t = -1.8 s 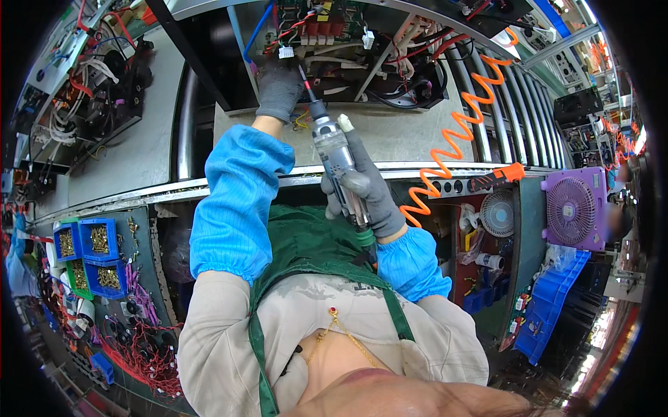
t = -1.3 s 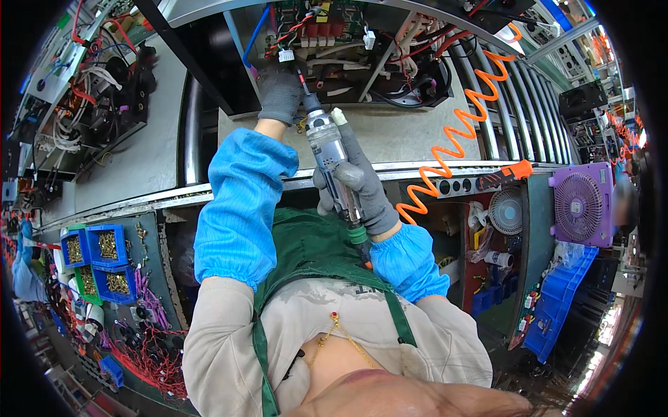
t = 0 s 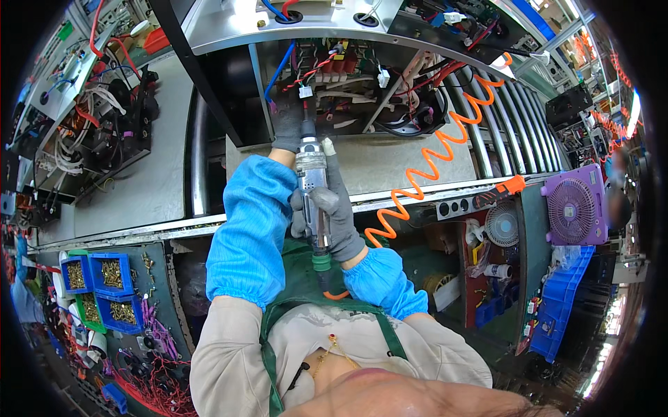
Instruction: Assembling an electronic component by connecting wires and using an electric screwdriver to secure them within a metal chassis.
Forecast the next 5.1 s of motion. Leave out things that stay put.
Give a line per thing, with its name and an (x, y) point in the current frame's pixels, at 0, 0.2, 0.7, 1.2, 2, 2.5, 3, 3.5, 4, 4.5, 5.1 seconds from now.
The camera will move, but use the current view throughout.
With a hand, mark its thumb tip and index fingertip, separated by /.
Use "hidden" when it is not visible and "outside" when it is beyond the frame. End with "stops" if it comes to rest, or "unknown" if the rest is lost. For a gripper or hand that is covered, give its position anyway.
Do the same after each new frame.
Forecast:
silver pneumatic screwdriver: (314, 186) (319, 185) (318, 186) (335, 190) (354, 225) (360, 226) (367, 201) (345, 195) (321, 181) (340, 173) (348, 196)
left hand: (309, 105)/(300, 87) (315, 104)/(301, 84) (311, 95)/(299, 84) (313, 139)/(310, 132) (292, 124)/(297, 134) (304, 123)/(313, 135) (332, 112)/(332, 108) (330, 118)/(324, 125) (318, 99)/(313, 112) (282, 82)/(282, 75) (302, 102)/(308, 109)
right hand: (320, 191)/(329, 146) (330, 184)/(333, 140) (324, 184)/(329, 139) (358, 194)/(330, 169) (361, 248)/(354, 188) (371, 250)/(358, 194) (379, 223)/(368, 163) (348, 213)/(351, 151) (313, 194)/(338, 137) (336, 179)/(359, 124) (351, 210)/(361, 152)

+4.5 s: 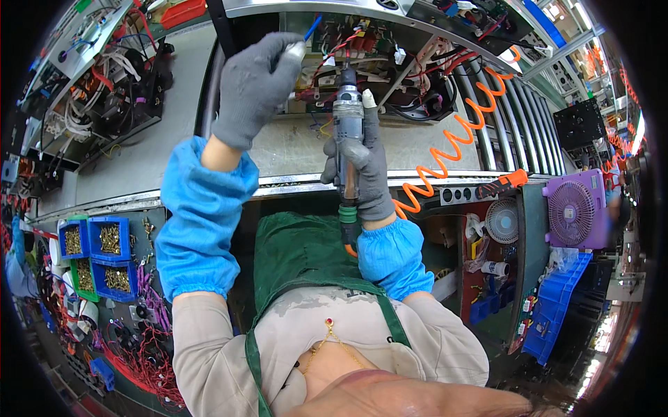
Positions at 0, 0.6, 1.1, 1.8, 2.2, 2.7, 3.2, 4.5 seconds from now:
silver pneumatic screwdriver: (349, 141) (355, 164) (359, 188) (355, 205) (355, 210) (365, 211) (350, 158) (348, 146)
left hand: (299, 50)/(300, 45) (315, 75)/(320, 83) (308, 97)/(309, 98) (308, 101)/(313, 98) (306, 102)/(312, 93) (317, 102)/(328, 93) (337, 80)/(345, 83) (295, 53)/(296, 46)
right hand: (346, 144)/(368, 98) (359, 175)/(370, 124) (369, 206)/(370, 156) (366, 228)/(355, 175) (357, 236)/(356, 176) (377, 236)/(366, 179) (344, 175)/(359, 120) (368, 145)/(358, 104)

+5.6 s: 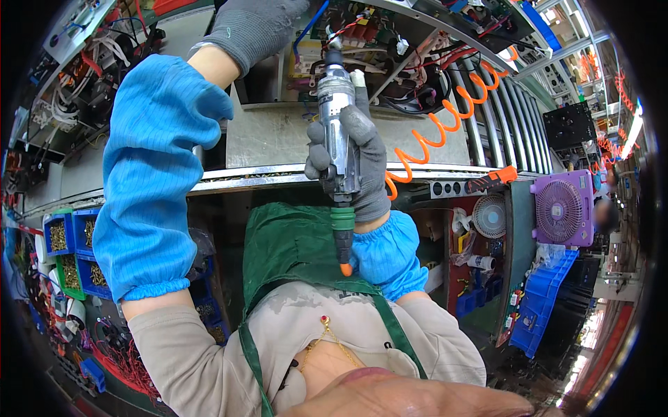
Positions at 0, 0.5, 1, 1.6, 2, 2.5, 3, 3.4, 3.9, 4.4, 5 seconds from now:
silver pneumatic screwdriver: (337, 130) (359, 138) (354, 199) (349, 204) (344, 205) (350, 201) (350, 203) (353, 191) (355, 178) (358, 150) (360, 134)
blue wire: (309, 26) (309, 26) (309, 26) (309, 26) (309, 26) (309, 26) (309, 26) (309, 26) (312, 25) (311, 19) (327, 17)
left hand: (305, 17)/(313, 13) (297, 14)/(296, 11) (276, 123)/(279, 115) (286, 96)/(295, 96) (293, 88)/(302, 102) (297, 84)/(302, 97) (305, 84)/(302, 96) (300, 61)/(293, 62) (307, 48)/(300, 47) (310, 44)/(306, 44) (322, 42)/(317, 46)
right hand: (356, 114)/(357, 82) (386, 95)/(347, 86) (375, 211)/(364, 166) (361, 225)/(354, 168) (352, 226)/(350, 166) (374, 223)/(352, 164) (360, 225)/(352, 163) (359, 214)/(359, 154) (370, 198)/(363, 143) (380, 162)/(367, 116) (351, 145)/(372, 96)

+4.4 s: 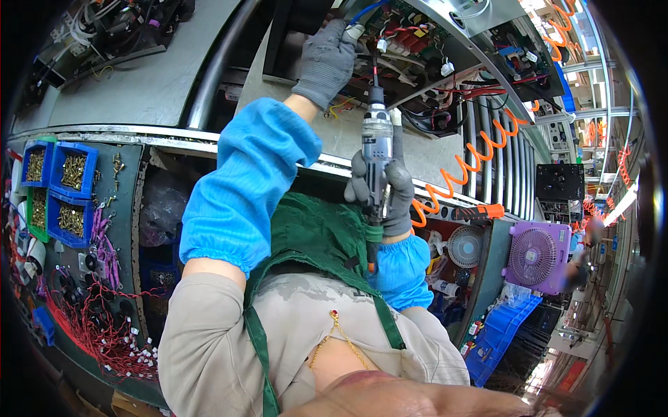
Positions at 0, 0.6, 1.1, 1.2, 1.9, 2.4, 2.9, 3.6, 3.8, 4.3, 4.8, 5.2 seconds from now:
silver pneumatic screwdriver: (377, 151) (379, 136) (377, 131) (381, 133) (368, 126) (373, 129) (380, 200) (396, 214) (387, 212) (377, 206) (364, 206) (348, 209)
left hand: (356, 35)/(350, 34) (366, 37)/(358, 39) (357, 46)/(357, 40) (352, 51)/(352, 48) (362, 62)/(358, 61) (359, 62)/(356, 62) (317, 115)/(323, 110) (364, 109)/(369, 114) (360, 112)/(365, 114) (344, 107)/(349, 110) (335, 103)/(336, 117) (314, 116)/(309, 132)
right hand: (399, 168)/(391, 121) (372, 145)/(398, 103) (404, 141)/(390, 105) (405, 142)/(393, 105) (396, 129)/(374, 104) (399, 129)/(388, 99) (386, 226)/(389, 172) (405, 236)/(402, 188) (396, 233)/(392, 186) (381, 231)/(382, 183) (366, 231)/(367, 181) (351, 235)/(347, 182)

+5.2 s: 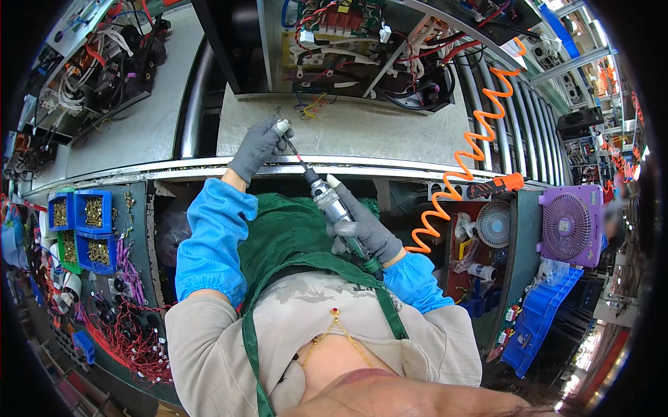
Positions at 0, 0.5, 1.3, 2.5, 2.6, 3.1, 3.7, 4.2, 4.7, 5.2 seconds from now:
silver pneumatic screwdriver: (332, 206) (352, 188) (333, 179) (328, 140) (327, 139) (312, 143) (306, 147) (300, 139) (325, 166) (348, 189)
left hand: (286, 121)/(289, 137) (294, 110)/(298, 103) (290, 94)/(282, 93) (302, 68)/(297, 71) (299, 69)/(293, 71) (288, 85)/(294, 76) (299, 70)/(294, 72) (298, 72)/(294, 74) (292, 106)/(285, 106) (298, 104)/(303, 110)
right hand: (335, 233)/(331, 179) (357, 209)/(358, 162) (333, 198)/(338, 148) (329, 146)/(333, 110) (325, 145)/(331, 108) (311, 145)/(322, 109) (297, 141)/(316, 107) (290, 137)/(312, 104) (321, 175)/(330, 136) (356, 206)/(353, 164)

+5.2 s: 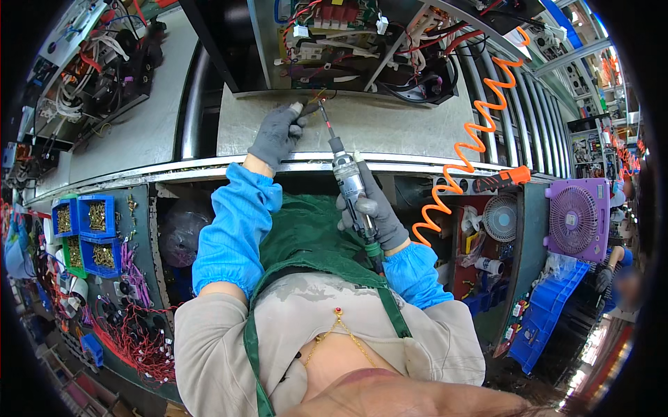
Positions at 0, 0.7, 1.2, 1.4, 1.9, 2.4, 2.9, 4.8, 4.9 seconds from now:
silver pneumatic screwdriver: (351, 186) (347, 190) (356, 192) (374, 185) (378, 185) (377, 191) (381, 198) (378, 192) (377, 192)
thin yellow, red and black wires: (319, 97) (319, 97) (319, 97) (325, 97) (313, 90) (320, 94) (325, 111) (328, 102) (328, 103)
left hand: (297, 101)/(302, 106) (303, 97)/(306, 108) (308, 95)/(309, 98) (321, 101)/(322, 89) (307, 98)/(301, 92) (318, 98)/(313, 95) (332, 135)/(326, 127) (323, 88)/(332, 77) (322, 88)/(331, 78)
right hand: (359, 203)/(356, 160) (345, 214)/(350, 163) (360, 214)/(359, 164) (375, 203)/(379, 157) (380, 204)/(383, 159) (381, 209)/(383, 164) (383, 217)/(384, 171) (384, 221)/(381, 166) (382, 222)/(379, 166)

